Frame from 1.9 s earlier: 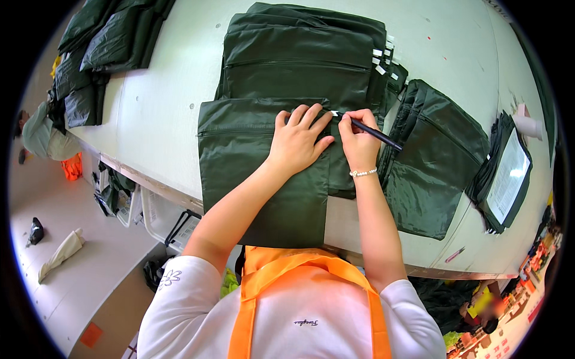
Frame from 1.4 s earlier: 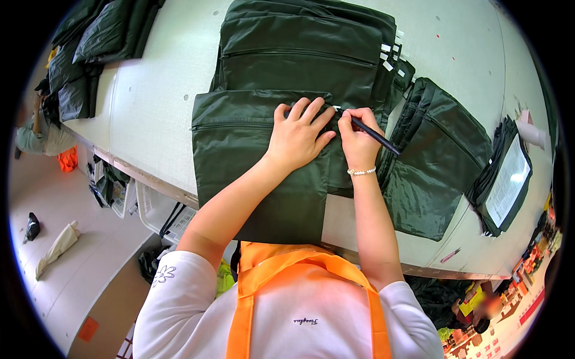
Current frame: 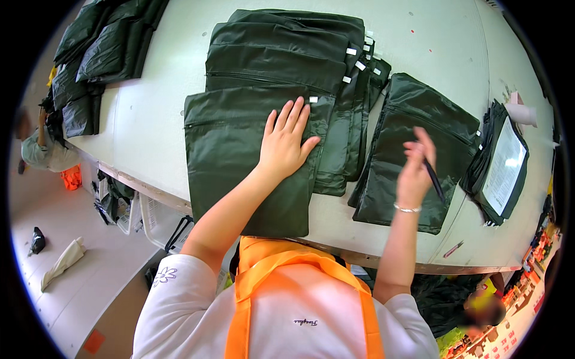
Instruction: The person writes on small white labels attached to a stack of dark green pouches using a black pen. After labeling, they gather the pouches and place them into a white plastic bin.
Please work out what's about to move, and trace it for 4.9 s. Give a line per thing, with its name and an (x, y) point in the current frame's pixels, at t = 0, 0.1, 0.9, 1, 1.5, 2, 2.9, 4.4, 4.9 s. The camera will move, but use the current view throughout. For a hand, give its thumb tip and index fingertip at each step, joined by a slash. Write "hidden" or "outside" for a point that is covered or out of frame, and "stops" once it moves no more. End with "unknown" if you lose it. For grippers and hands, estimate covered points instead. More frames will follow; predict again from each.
black pen: (433, 178) (379, 145) (346, 127) (346, 127) (347, 127) (304, 189) (340, 122) (291, 176) (467, 194)
dark green zip pouch: (249, 159) (245, 169) (245, 169) (245, 168) (246, 168) (255, 165) (415, 153) (415, 153) hidden
dark green zip pouch: (274, 70) (274, 70) (274, 70) (274, 70) (274, 70) (274, 70) (241, 169) (241, 165) (418, 172)
dark green zip pouch: hidden hidden hidden hidden hidden hidden (270, 67) (270, 67) (264, 114)
left hand: (316, 138)/(307, 107) (310, 142)/(303, 117) (306, 136)/(306, 116) (306, 135)/(307, 116) (306, 135)/(307, 116) (293, 117)/(293, 100) (294, 127)/(296, 107) (284, 120)/(283, 101) (332, 90)/(332, 61)
right hand: (416, 142)/(417, 130) (359, 128)/(358, 121) (317, 114)/(322, 117) (317, 114)/(322, 117) (319, 115)/(324, 118) (311, 163)/(313, 155) (314, 110)/(317, 106) (294, 147)/(296, 138) (468, 176)/(476, 173)

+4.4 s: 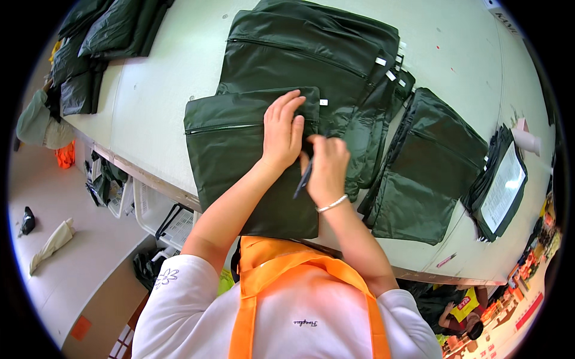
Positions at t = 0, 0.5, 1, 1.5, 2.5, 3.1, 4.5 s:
black pen: (304, 178) (468, 211) (368, 136) (360, 135) (310, 181) (451, 201) (367, 137)
dark green zip pouch: (253, 162) (424, 184) (428, 171) (428, 171) (428, 171) hidden hidden
dark green zip pouch: (296, 63) (280, 110) (255, 169) (253, 167) (258, 165) (422, 176) (428, 168)
dark green zip pouch: hidden hidden (307, 63) (307, 63) (307, 63) (274, 138) (266, 168)
left hand: (303, 119)/(304, 99) (353, 94)/(358, 65) (317, 136)/(322, 117) (316, 131)/(322, 117) (309, 120)/(313, 105) (333, 111)/(338, 84) (322, 129)/(333, 114)
right hand: (310, 148)/(314, 139) (471, 194)/(479, 192) (345, 120)/(347, 113) (335, 116)/(340, 119) (314, 154)/(321, 143) (461, 187)/(472, 178) (344, 116)/(348, 120)

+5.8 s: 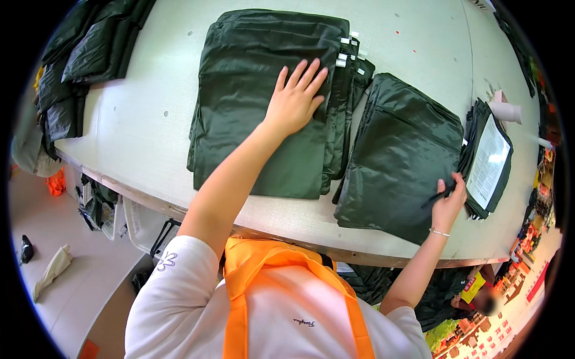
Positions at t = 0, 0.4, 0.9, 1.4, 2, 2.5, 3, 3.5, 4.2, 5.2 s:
black pen: (440, 195) (355, 138) (334, 130) (333, 131) (305, 196) (420, 181) (333, 131) (330, 133) (275, 179) (333, 127)
dark green zip pouch: (262, 117) (237, 169) (236, 169) (236, 169) (251, 165) (397, 154) (397, 154) (397, 154) (397, 154) hidden
dark green zip pouch: hidden (256, 78) (256, 78) (256, 78) (256, 78) (236, 165) (234, 172) (233, 170) (235, 167) (395, 155)
dark green zip pouch: hidden hidden hidden hidden hidden (269, 68) (269, 68) (269, 68) (269, 68) (236, 172)
left hand: (321, 98)/(325, 70) (295, 133)/(295, 109) (295, 133)/(296, 115) (295, 133)/(295, 114) (288, 110)/(288, 89) (290, 132)/(290, 109) (289, 134)/(293, 118) (290, 134)/(293, 118) (278, 122)/(278, 106) (290, 130)/(294, 115)
right hand: (446, 181)/(453, 176) (331, 121)/(330, 115) (309, 114)/(314, 119) (307, 116)/(312, 119) (309, 164)/(311, 160) (424, 154)/(432, 144) (305, 117)/(311, 120) (303, 117)/(309, 120) (282, 159)/(282, 147) (306, 116)/(311, 113)

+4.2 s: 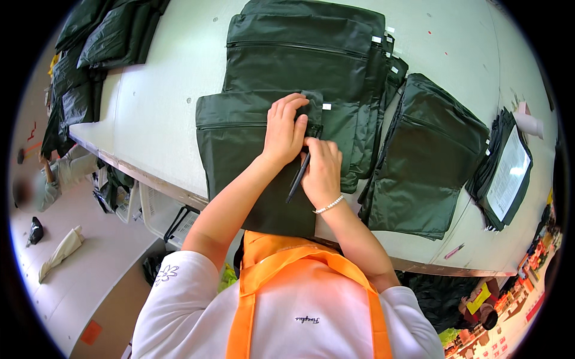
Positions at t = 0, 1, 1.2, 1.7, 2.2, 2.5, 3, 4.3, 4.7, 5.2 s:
black pen: (299, 175) (362, 124) (366, 124) (358, 127) (345, 138) (372, 197) (444, 187) (360, 124) (300, 173) (468, 199)
dark green zip pouch: (259, 162) (426, 160) (426, 160) (426, 160) (426, 160) (426, 160) hidden hidden hidden hidden
dark green zip pouch: (298, 58) (258, 165) (260, 164) (259, 163) (258, 163) (319, 160) (417, 163) (416, 160) (416, 160) hidden
dark green zip pouch: hidden (300, 54) (300, 54) (300, 54) (300, 54) (300, 54) (270, 136) hidden (256, 162) (418, 171)
dark green zip pouch: hidden hidden hidden hidden hidden hidden (296, 50) (296, 50) (296, 50) (290, 88)
left hand: (305, 116)/(306, 100) (317, 125)/(321, 110) (318, 123)/(322, 111) (319, 119)/(321, 110) (309, 110)/(310, 104) (317, 74)/(320, 68) (338, 118)/(335, 86) unknown
right hand: (308, 154)/(308, 142) (335, 112)/(339, 109) (335, 108)/(341, 110) (331, 110)/(337, 112) (332, 119)/(335, 115) (374, 165)/(381, 162) (456, 166)/(465, 154) (330, 107)/(336, 112) (312, 146)/(313, 137) (466, 190)/(474, 189)

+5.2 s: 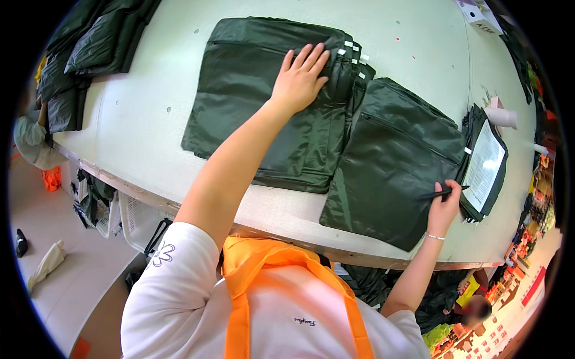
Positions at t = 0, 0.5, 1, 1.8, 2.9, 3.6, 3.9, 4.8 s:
black pen: (442, 192) (342, 132) (326, 127) (300, 149) (369, 149) (327, 132) (326, 134) (344, 196)
dark green zip pouch: (265, 94) (229, 173) (230, 170) (231, 170) (397, 159) stops
dark green zip pouch: hidden (272, 70) (272, 70) (272, 70) (233, 170) (232, 171) (233, 169) (297, 155)
left hand: (325, 79)/(327, 53) (284, 133)/(285, 113) (285, 131)/(289, 114) (273, 124)/(277, 114) (287, 143)/(285, 119) (288, 137)/(290, 119) (287, 138)/(289, 120) (260, 108)/(236, 78)
right hand: (439, 184)/(447, 182) (318, 119)/(319, 113) (301, 113)/(305, 117) (292, 130)/(298, 129) (344, 123)/(344, 113) (302, 117)/(307, 121) (301, 118)/(306, 123) (336, 167)/(340, 157)

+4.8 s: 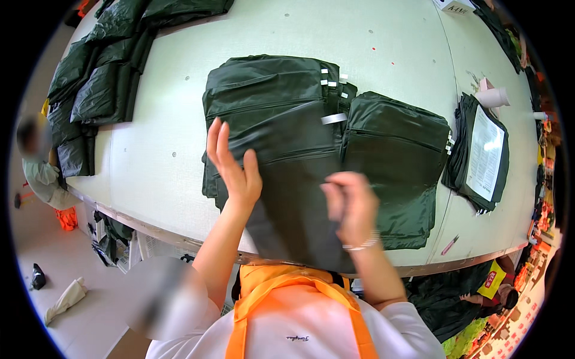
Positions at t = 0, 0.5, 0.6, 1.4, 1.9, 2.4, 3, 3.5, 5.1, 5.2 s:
black pen: (342, 215) (373, 192) (341, 157) (322, 152) (321, 157) (324, 158) (289, 206) (453, 198) (318, 160) (318, 160)
dark green zip pouch: (292, 184) (387, 177) (390, 180) (403, 176) (403, 176) (403, 176) (403, 176) hidden hidden hidden
dark green zip pouch: (265, 99) (263, 156) (256, 163) (241, 210) (240, 211) (241, 209) (239, 204) (403, 179) (394, 170) (394, 170)
dark green zip pouch: hidden hidden (252, 113) (252, 113) (252, 113) (252, 113) (252, 113) (253, 155) hidden hidden
left hand: (250, 147)/(224, 123) (313, 124)/(309, 98) (309, 130)/(305, 103) (286, 168)/(285, 151) (285, 167)/(286, 152) (284, 167)/(285, 152) (253, 146)/(256, 134) (309, 118)/(305, 92) unknown
right hand: (331, 189)/(332, 179) (368, 168)/(389, 150) (332, 161)/(345, 137) (295, 146)/(299, 144) (295, 147)/(302, 151) (296, 148)/(301, 152) (285, 198)/(292, 187) (451, 189)/(454, 182) (292, 149)/(297, 153) (292, 150)/(297, 153)

